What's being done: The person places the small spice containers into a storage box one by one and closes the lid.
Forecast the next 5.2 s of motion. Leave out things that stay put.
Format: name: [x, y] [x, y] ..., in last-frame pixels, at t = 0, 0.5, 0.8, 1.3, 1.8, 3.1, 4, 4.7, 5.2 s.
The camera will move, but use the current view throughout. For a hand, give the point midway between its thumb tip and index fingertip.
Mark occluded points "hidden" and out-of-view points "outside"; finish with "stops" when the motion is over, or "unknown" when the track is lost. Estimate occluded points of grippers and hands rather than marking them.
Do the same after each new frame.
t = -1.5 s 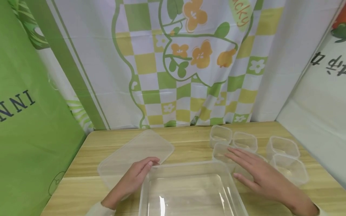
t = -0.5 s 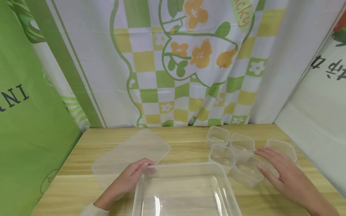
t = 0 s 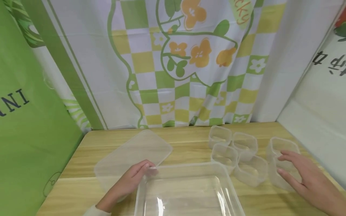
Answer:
small clear plastic container: [285, 172] [285, 172] [285, 172] [285, 172] [285, 172] [287, 173] [289, 172] [288, 166] [275, 160]
right hand: [278, 163] [286, 168] [289, 175] [298, 179] [298, 179] [301, 183] [304, 178] [306, 175] [292, 172]

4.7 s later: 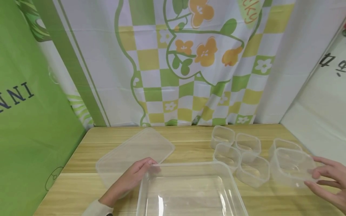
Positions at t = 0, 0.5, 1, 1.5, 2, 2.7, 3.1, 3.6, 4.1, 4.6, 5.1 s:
small clear plastic container: [293, 167] [280, 161] [251, 162] [225, 163] [208, 165] [189, 166] [180, 170] [174, 178] [168, 178] [165, 182] [163, 186]
right hand: [310, 178] [296, 174] [267, 174] [243, 174] [224, 176] [204, 178] [194, 182] [185, 188] [180, 188] [178, 191] [176, 195]

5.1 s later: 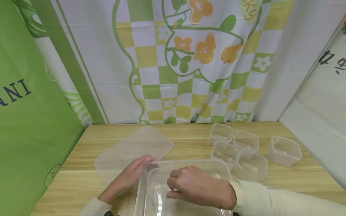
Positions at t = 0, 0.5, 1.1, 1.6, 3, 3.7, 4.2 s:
right hand: [174, 192] [172, 193] [171, 190] [170, 191] [168, 191] [167, 183] [180, 171]

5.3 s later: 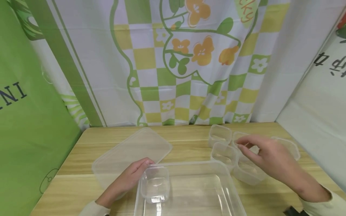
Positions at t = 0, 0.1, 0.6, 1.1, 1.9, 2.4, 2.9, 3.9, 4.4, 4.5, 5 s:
small clear plastic container: [287, 149] [287, 149] [287, 149] [287, 149] [287, 149] [287, 149] [287, 149] [287, 149] [279, 151] stops
right hand: [240, 146] [244, 143] [265, 138] [283, 137] [301, 141] [301, 144] [298, 144] [291, 155] [293, 159] stops

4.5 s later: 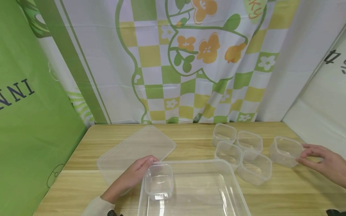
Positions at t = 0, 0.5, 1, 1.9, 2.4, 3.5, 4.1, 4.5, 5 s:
small clear plastic container: [287, 151] [287, 152] [290, 151] [292, 142] [290, 135] [265, 134] [244, 145] [229, 154] [213, 168]
right hand: [300, 160] [301, 158] [303, 157] [306, 146] [302, 142] [279, 146] [262, 158] [249, 165] [232, 179]

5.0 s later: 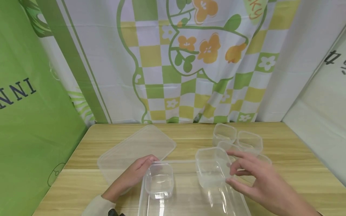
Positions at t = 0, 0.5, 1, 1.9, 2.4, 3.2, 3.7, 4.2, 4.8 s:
small clear plastic container: [214, 167] [200, 187] [190, 199] [181, 205] [176, 206] [166, 207] [164, 207] [161, 207] [158, 207]
right hand: [232, 179] [218, 197] [208, 212] outside outside outside [184, 209] [182, 213] [180, 215]

